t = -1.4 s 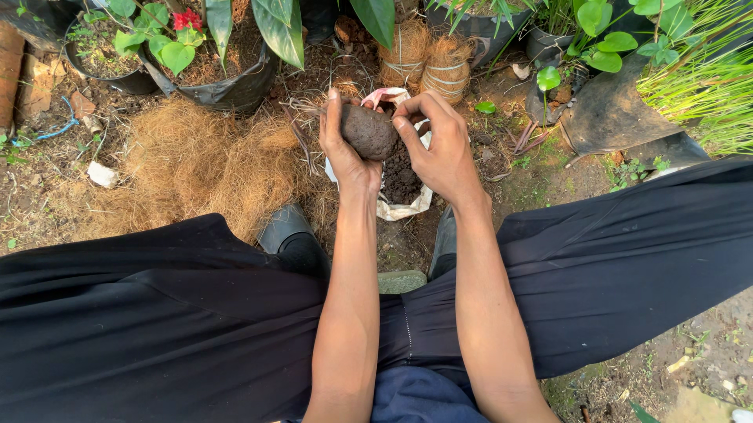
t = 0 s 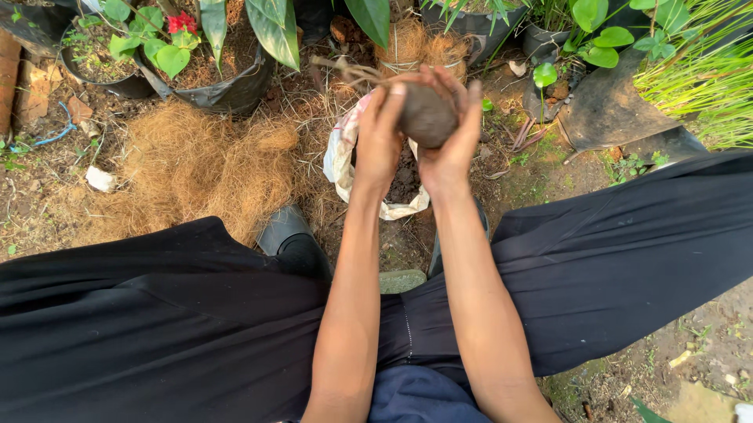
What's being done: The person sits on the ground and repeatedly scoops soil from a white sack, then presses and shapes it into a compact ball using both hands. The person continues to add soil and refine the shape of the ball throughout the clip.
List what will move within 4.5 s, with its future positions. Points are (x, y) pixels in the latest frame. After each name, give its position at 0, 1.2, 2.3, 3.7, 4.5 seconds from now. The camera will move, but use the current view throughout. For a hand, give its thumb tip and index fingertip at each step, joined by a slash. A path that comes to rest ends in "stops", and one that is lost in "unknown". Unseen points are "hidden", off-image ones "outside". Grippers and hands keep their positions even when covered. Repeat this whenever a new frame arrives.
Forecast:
dark brown soil ball: (426, 114) (364, 120) (369, 121) (368, 119) (359, 119)
left hand: (397, 85)/(418, 77) (314, 96)/(347, 93) (335, 91)/(349, 93) (329, 92)/(344, 91) (323, 93)/(336, 93)
right hand: (481, 85)/(437, 66) (371, 125)/(376, 86) (393, 108)/(398, 105) (395, 118)/(400, 116) (387, 127)/(390, 112)

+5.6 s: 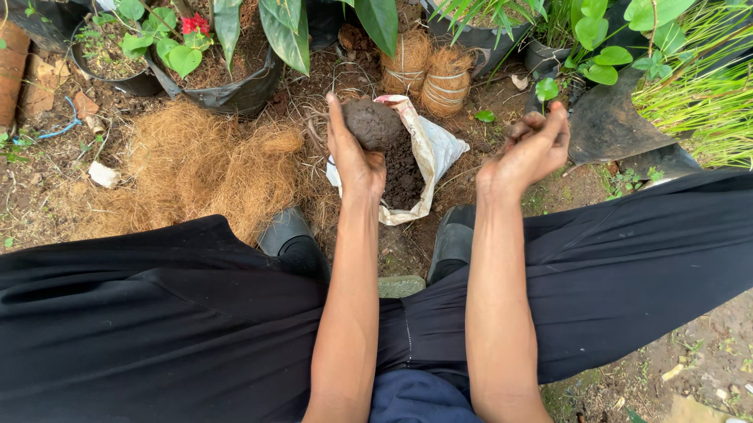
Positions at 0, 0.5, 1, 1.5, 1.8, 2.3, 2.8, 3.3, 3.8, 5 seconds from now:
dark brown soil ball: (369, 125) (376, 125) (383, 125) (386, 125) (383, 116) (377, 119) (376, 118) (385, 116) (388, 120) (422, 141)
left hand: (330, 104)/(345, 103) (375, 101)/(347, 94) (381, 103)/(365, 93) (368, 101)/(364, 95) (350, 102)/(360, 93) (343, 104)/(350, 100) (343, 104)/(345, 99) (359, 102)/(356, 89) (365, 103)/(363, 82) (405, 110)/(405, 108)
right hand: (563, 108)/(556, 102) (457, 96)/(457, 80) (412, 107)/(394, 94) (513, 119)/(565, 108) (398, 122)/(399, 96) (395, 137)/(401, 124) (453, 104)/(455, 101) (504, 92)/(534, 69) (500, 94)/(512, 87) (469, 109)/(450, 86)

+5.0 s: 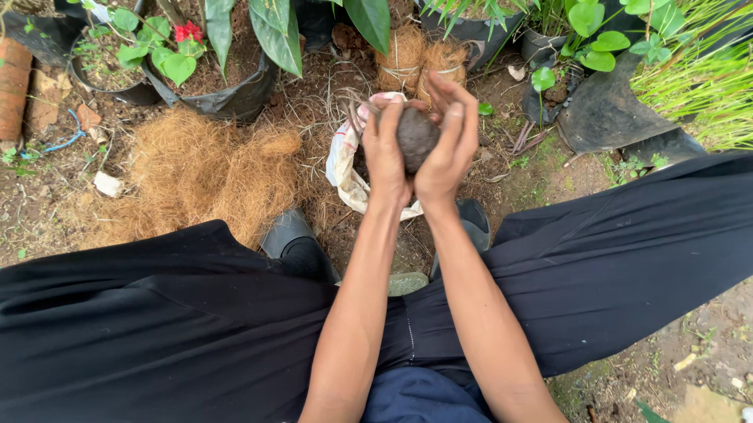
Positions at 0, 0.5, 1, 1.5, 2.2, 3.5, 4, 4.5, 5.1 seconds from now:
dark brown soil ball: (414, 137) (397, 150) (418, 134) (331, 137) (312, 125) (326, 118) (359, 146) (358, 144) (365, 135)
left hand: (396, 107)/(396, 105) (381, 100)/(383, 107) (396, 97)/(415, 99) (290, 98)/(313, 105) (267, 90)/(288, 96) (294, 88)/(305, 94) (354, 115)/(359, 110) (344, 111)/(359, 112) (350, 104)/(367, 101)
right hand: (458, 104)/(440, 81) (449, 103)/(412, 85) (461, 106)/(434, 86) (406, 95)/(389, 89) (396, 122)/(400, 92) (373, 126)/(372, 119) (372, 113)/(370, 115) (378, 117)/(376, 119) (463, 83)/(487, 65)

